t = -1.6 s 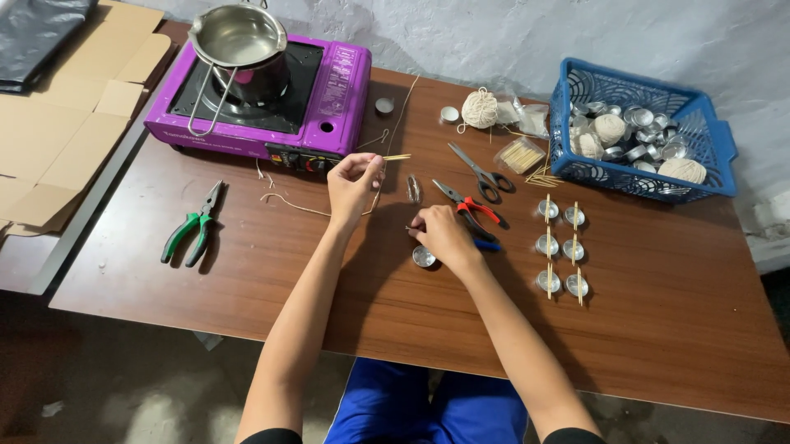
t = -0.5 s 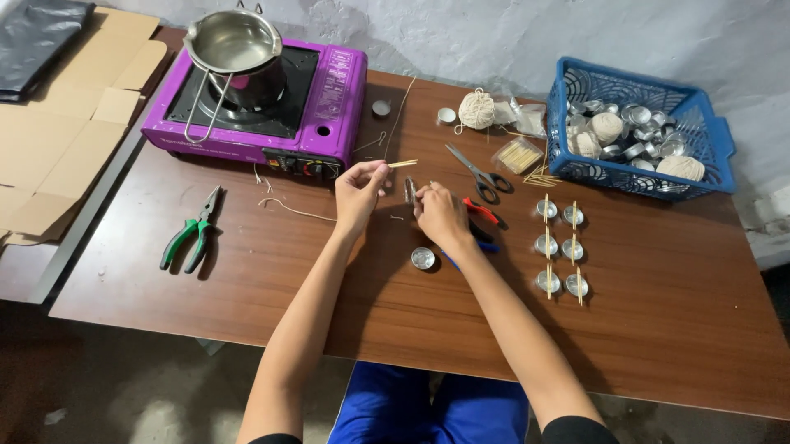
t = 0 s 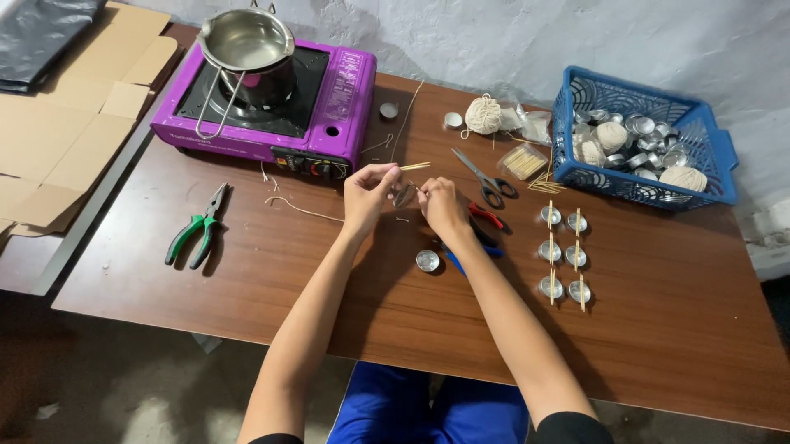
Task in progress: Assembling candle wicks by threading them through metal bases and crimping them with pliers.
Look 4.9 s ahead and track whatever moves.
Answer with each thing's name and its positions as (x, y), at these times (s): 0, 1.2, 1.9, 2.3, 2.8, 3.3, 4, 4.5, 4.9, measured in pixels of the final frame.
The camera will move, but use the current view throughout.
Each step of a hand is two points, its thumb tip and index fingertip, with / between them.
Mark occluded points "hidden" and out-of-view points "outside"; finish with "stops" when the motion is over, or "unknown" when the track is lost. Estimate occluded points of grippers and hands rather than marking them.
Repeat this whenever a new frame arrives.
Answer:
pair of wooden toothpicks: (412, 166) (453, 193) (454, 195) (453, 199) (453, 202) stops
small clear plastic bag of metal pieces: (405, 195) (418, 186) stops
left hand: (400, 170)/(396, 164) (439, 194)/(427, 190) (440, 196)/(426, 190) (444, 200)/(429, 192) (444, 200)/(429, 193) (449, 203)/(432, 196) stops
right hand: (420, 195)/(424, 194) (468, 197)/(469, 191) (469, 196)/(470, 191) (464, 201)/(464, 197) (461, 205)/(461, 198) (461, 202)/(459, 198) (457, 207)/(459, 209) stops

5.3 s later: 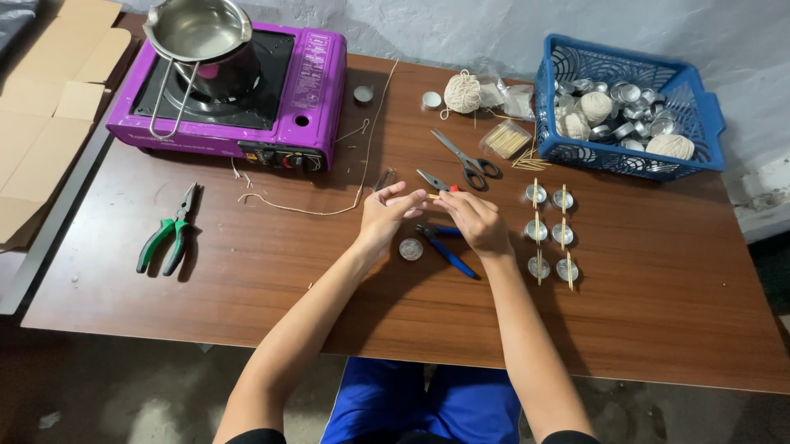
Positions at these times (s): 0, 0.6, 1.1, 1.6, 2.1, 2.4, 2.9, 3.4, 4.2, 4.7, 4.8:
pair of wooden toothpicks: (431, 197) (430, 196) (430, 196) (425, 198) (415, 246) (411, 250) (410, 252) (411, 249) (428, 245) (577, 217) (589, 215)
aluminium tealight cup: (411, 249) (411, 249) (411, 249) (411, 249) (411, 249) (411, 249) (411, 249) (411, 249) (430, 248) (580, 219) (591, 216)
left hand: (424, 192)/(406, 186) (424, 193)/(406, 186) (424, 192)/(404, 187) (418, 191)/(408, 183) (412, 239)/(410, 224) (407, 241)/(408, 228) (407, 239)/(406, 226) (400, 257)/(401, 227) (400, 251)/(400, 225) (400, 235)/(394, 227) (390, 229)/(389, 218)
right hand: (439, 199)/(437, 194) (437, 197)/(434, 196) (434, 194)/(435, 195) (433, 204)/(431, 203) (414, 261)/(416, 260) (407, 267)/(411, 264) (401, 270)/(410, 256) (420, 271)/(421, 241) (431, 265)/(434, 242) (574, 238)/(580, 213) (584, 234)/(590, 212)

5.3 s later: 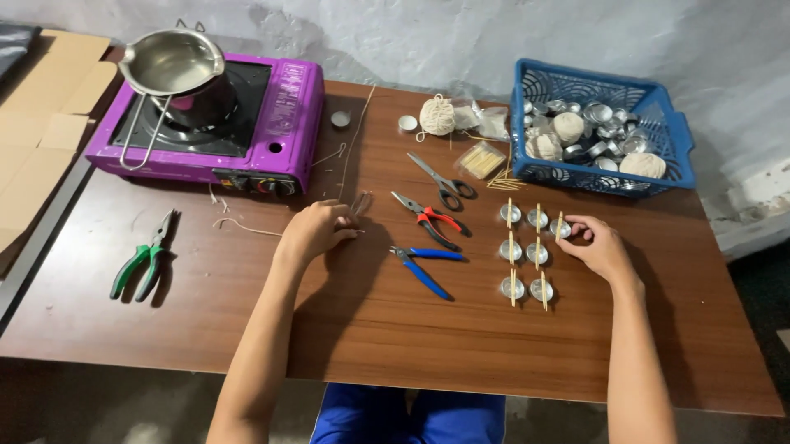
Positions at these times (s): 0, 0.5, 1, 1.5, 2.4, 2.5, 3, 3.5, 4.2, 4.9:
small clear plastic bag of metal pieces: (360, 203) (360, 203) (360, 199) (359, 205) (400, 228) (401, 230) (396, 230) (391, 227) (398, 226) (392, 234)
left hand: (355, 236)/(353, 226) (372, 249)/(373, 255) (355, 212)/(340, 206) (350, 212)/(343, 209) (389, 221)/(397, 214) (393, 226)/(398, 220) (390, 222)/(393, 218) (383, 217)/(382, 212) (396, 223)/(393, 210) (399, 225)/(395, 222)
right hand: (559, 247)/(567, 222) (558, 247)/(575, 218) (561, 243)/(575, 217) (565, 247)/(586, 213) (412, 231)/(414, 210) (413, 230)/(415, 211) (406, 231)/(406, 221) (399, 231)/(401, 221) (404, 227)/(407, 221) (391, 237)/(394, 223)

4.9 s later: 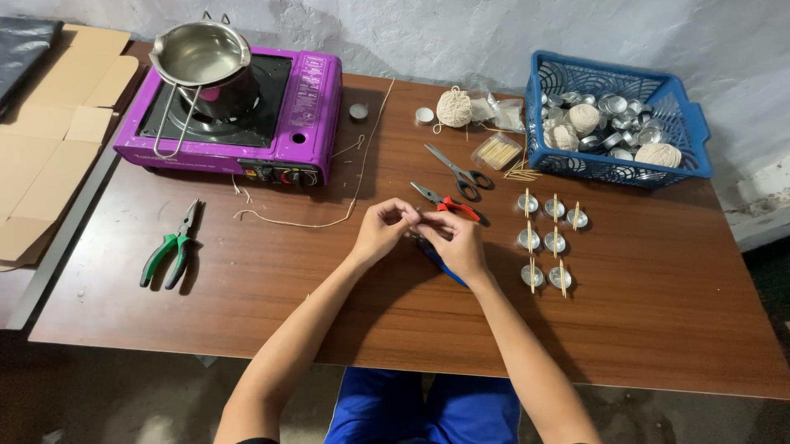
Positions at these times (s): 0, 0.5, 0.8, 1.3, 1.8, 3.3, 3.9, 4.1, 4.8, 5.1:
left hand: (422, 215)/(418, 212) (417, 208)/(415, 211) (413, 217)/(409, 217) (428, 227)/(425, 217) (416, 209)/(419, 195) (424, 216)/(422, 207) (421, 212)/(420, 210) (414, 210)/(417, 206) (424, 215)/(429, 206) (419, 211)/(422, 202)
right hand: (416, 226)/(419, 212) (430, 218)/(434, 214) (430, 219)/(436, 217) (429, 217)/(433, 212) (426, 220)/(427, 212) (422, 229)/(423, 216) (425, 223)/(431, 215) (430, 223)/(430, 214) stops

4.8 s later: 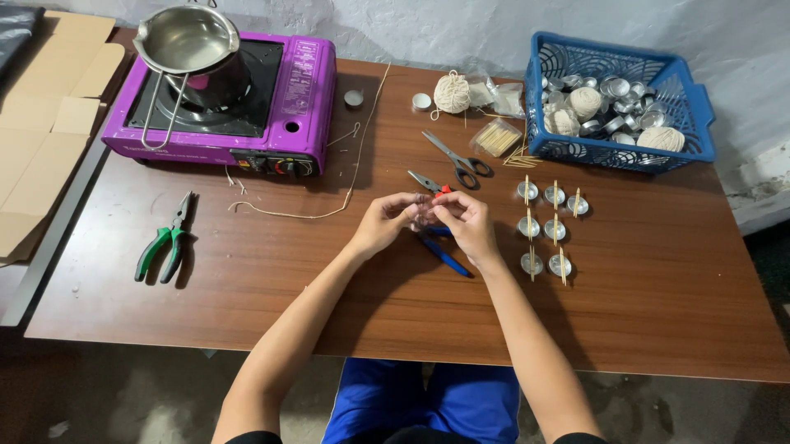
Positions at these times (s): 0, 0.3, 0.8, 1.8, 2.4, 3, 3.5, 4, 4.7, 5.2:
small clear plastic bag of metal pieces: (423, 213) (420, 211) (418, 214) (422, 213) (426, 210) (423, 208) (416, 211) (423, 203) (426, 195) (426, 191)
left hand: (422, 204)/(427, 194) (416, 199)/(420, 191) (417, 201)/(421, 191) (420, 206)/(424, 195) (419, 204)/(426, 196) (417, 201)/(419, 192) (417, 200)/(412, 189) (421, 199)/(415, 180) (414, 194)/(414, 189) (414, 196)/(414, 186)
right hand: (433, 208)/(431, 200) (430, 213)/(429, 205) (440, 206)/(433, 205) (434, 204)/(437, 198) (439, 203)/(435, 195) (433, 208)/(436, 190) (418, 220)/(425, 199) (426, 214)/(433, 198) (436, 202)/(442, 192) (442, 199)/(445, 188)

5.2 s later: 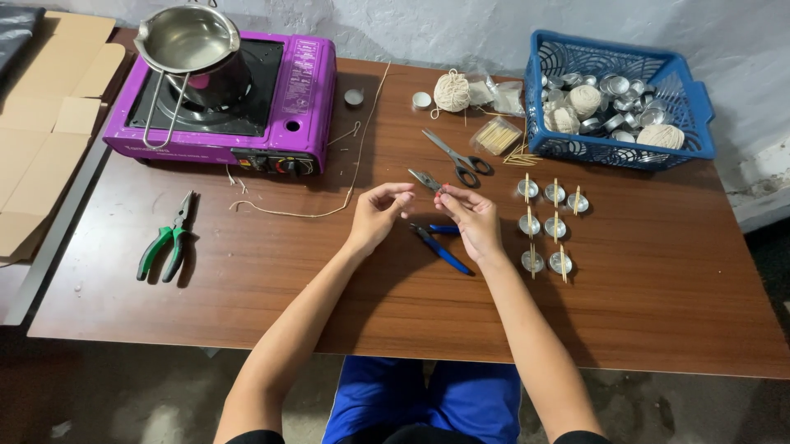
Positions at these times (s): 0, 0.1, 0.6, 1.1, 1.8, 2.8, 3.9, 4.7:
small clear plastic bag of metal pieces: (426, 189) (426, 189) (426, 192) (419, 201) (421, 200) (426, 209) (421, 205) (396, 179)
left hand: (413, 194)/(414, 184) (413, 194)/(414, 184) (406, 188)/(407, 178) (406, 190)/(410, 193) (413, 194)/(415, 196) (425, 210)/(423, 193) (416, 197)/(412, 184) (394, 177)/(392, 167)
right hand: (442, 196)/(444, 186) (444, 197)/(445, 187) (439, 200)/(440, 191) (431, 208)/(434, 196) (427, 210)/(434, 188) (434, 199)/(425, 202) (433, 206)/(439, 198) (436, 250)/(447, 223)

